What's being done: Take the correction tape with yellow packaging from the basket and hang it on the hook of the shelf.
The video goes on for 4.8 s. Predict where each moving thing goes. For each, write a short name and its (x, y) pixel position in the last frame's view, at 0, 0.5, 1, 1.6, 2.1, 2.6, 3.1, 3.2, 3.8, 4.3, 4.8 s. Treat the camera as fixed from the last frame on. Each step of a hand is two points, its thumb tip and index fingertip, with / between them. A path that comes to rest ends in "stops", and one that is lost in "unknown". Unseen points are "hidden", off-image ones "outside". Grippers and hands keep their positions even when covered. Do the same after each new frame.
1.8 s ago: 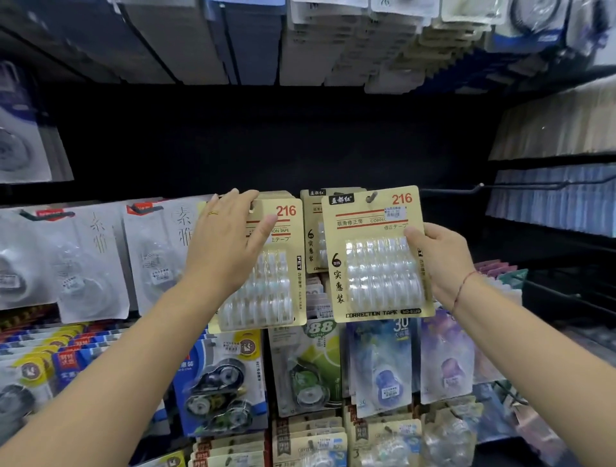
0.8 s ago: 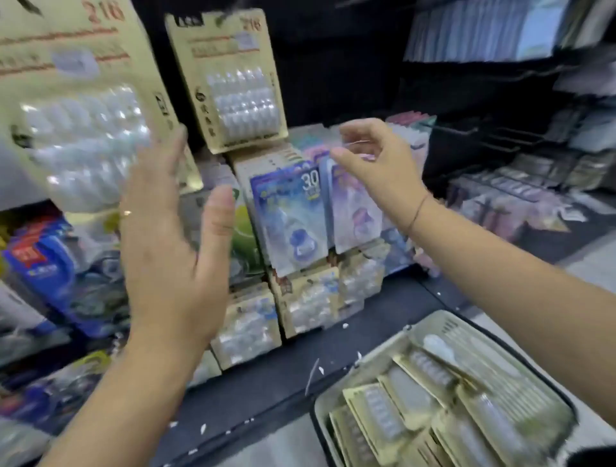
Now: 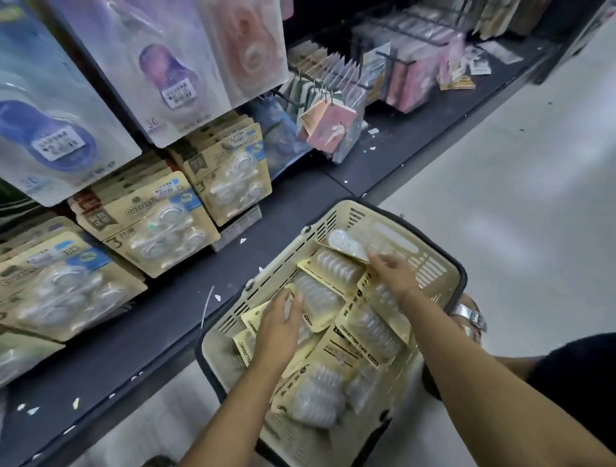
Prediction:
yellow correction tape pack: (346, 246) (350, 242) (365, 260) (330, 324) (241, 318) (233, 336) (100, 263) (3, 228) hidden hidden hidden
yellow correction tape pack: (387, 304) (387, 304) (387, 304) (389, 298) (336, 323) (345, 325) (299, 211) (260, 121) hidden hidden outside
left hand: (299, 292)/(289, 282) (307, 256)/(300, 253) (332, 241)/(304, 231) (313, 311)/(303, 301) (216, 302)/(208, 306) (199, 326)/(199, 335) outside/(27, 265) outside unknown
right hand: (369, 252)/(371, 261) (378, 256)/(382, 245) (387, 247)/(374, 176) (381, 257)/(387, 252) (339, 321)/(326, 308) (356, 315)/(369, 308) (328, 164)/(328, 185) (299, 59)/(296, 81) unknown

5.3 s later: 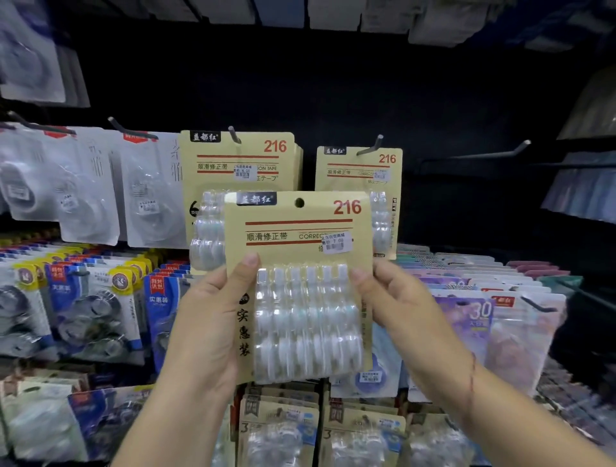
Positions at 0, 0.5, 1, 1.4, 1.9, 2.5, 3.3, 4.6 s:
yellow correction tape pack: (300, 287) (382, 196) (372, 207) (361, 206) stops
yellow correction tape pack: hidden hidden hidden hidden outside outside outside (412, 423)
left hand: (258, 256)/(271, 259) (255, 247)/(242, 206) (269, 258)/(244, 214) (274, 274)/(251, 228) outside outside outside (345, 344)/(359, 357)
right hand: (355, 271)/(334, 259) (424, 178)/(407, 180) (409, 196)/(400, 212) (418, 229)/(414, 227) outside outside outside outside

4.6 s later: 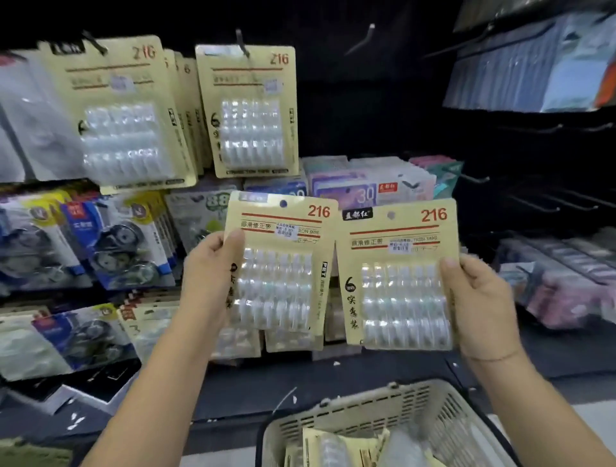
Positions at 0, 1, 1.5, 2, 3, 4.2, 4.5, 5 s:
yellow correction tape pack: (279, 265) (132, 215) (195, 194) (377, 49) (360, 89) (328, 95) (344, 126) hidden
yellow correction tape pack: (398, 276) (257, 119) (250, 122) (250, 122) (250, 122) (250, 122) (250, 122) hidden
left hand: (239, 227)/(251, 235) (69, 187)/(91, 193) (143, 173)/(164, 177) (278, 35)/(267, 19) (260, 41)/(256, 40) (274, 72)/(251, 27) (298, 213)/(282, 187) (345, 447)/(332, 423)
right hand: (442, 257)/(427, 253) (297, 93)/(281, 105) (279, 140)/(297, 130) (387, 101)/(399, 73) (377, 107)/(384, 92) (345, 111)/(375, 97) (399, 237)/(400, 224) outside

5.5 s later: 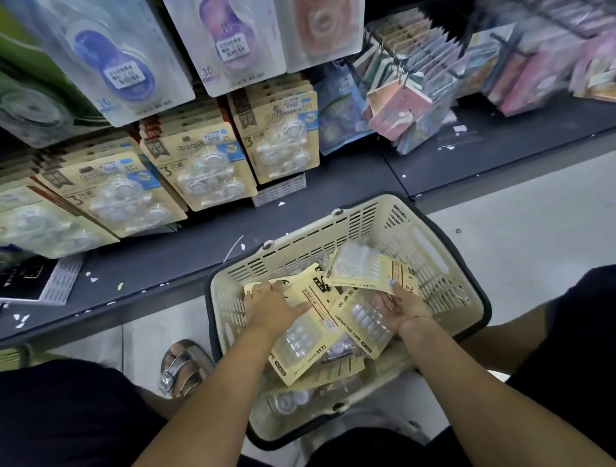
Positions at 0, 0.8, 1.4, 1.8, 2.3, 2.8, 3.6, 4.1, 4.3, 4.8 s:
yellow correction tape pack: (371, 271) (381, 263) (337, 302) (289, 281) (288, 289) (279, 256) outside outside outside outside
yellow correction tape pack: (303, 325) (291, 316) (328, 230) (268, 221) (272, 229) (264, 176) hidden hidden hidden hidden
yellow correction tape pack: (364, 322) (364, 322) (370, 313) (374, 308) (374, 306) (382, 230) hidden hidden outside outside
left hand: (311, 300)/(282, 282) (276, 288)/(275, 291) (318, 271)/(317, 266) (261, 254)/(263, 253) (261, 261)/(263, 261) (243, 210)/(249, 212) unknown
right hand: (383, 284)/(383, 285) (423, 235)/(409, 240) (365, 251)/(356, 257) (395, 273)/(401, 291) (380, 290)/(383, 302) (410, 213)/(399, 223) unknown

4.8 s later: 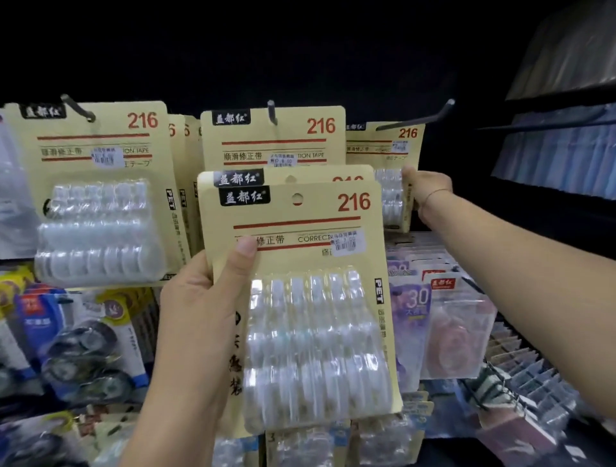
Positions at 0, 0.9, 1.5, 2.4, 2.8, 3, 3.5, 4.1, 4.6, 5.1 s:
yellow correction tape pack: (303, 306) (333, 325) (436, 241) (386, 183) (374, 178) (373, 180) (356, 177) (356, 177) (356, 177) hidden
yellow correction tape pack: (289, 176) (238, 312) (323, 309) (274, 289) (278, 288) (280, 288) (379, 330) (465, 197) (415, 192) (382, 182)
left hand: (241, 234)/(252, 248) (281, 257)/(279, 262) (283, 254)/(304, 258) (217, 242)/(235, 251) unknown
right hand: (400, 165)/(399, 173) (378, 285)/(379, 275) (494, 198)/(495, 206) (417, 161)/(418, 168) (400, 152)/(406, 159) (400, 162)/(417, 160) (445, 299)/(414, 286) (505, 178)/(487, 182) (455, 180)/(441, 196) (411, 174)/(405, 187)

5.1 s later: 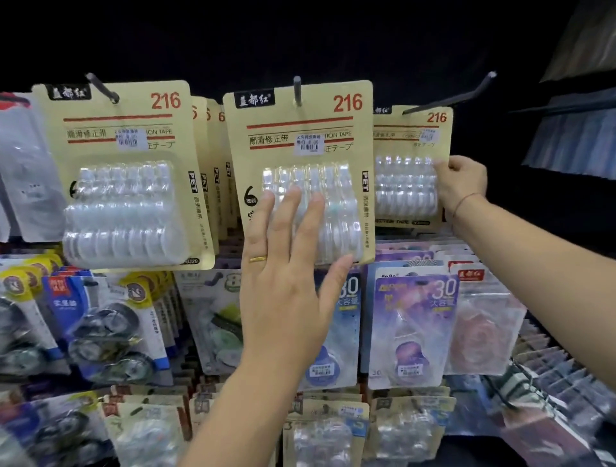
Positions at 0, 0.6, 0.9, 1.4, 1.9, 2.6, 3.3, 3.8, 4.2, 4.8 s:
yellow correction tape pack: (406, 168) (440, 266) hidden hidden hidden hidden hidden hidden hidden hidden
left hand: (345, 246)/(311, 194) (444, 452)/(419, 384) outside outside outside outside outside outside outside outside/(343, 461)
right hand: (437, 161)/(429, 175) (546, 411)/(546, 411) outside outside outside outside outside outside outside outside

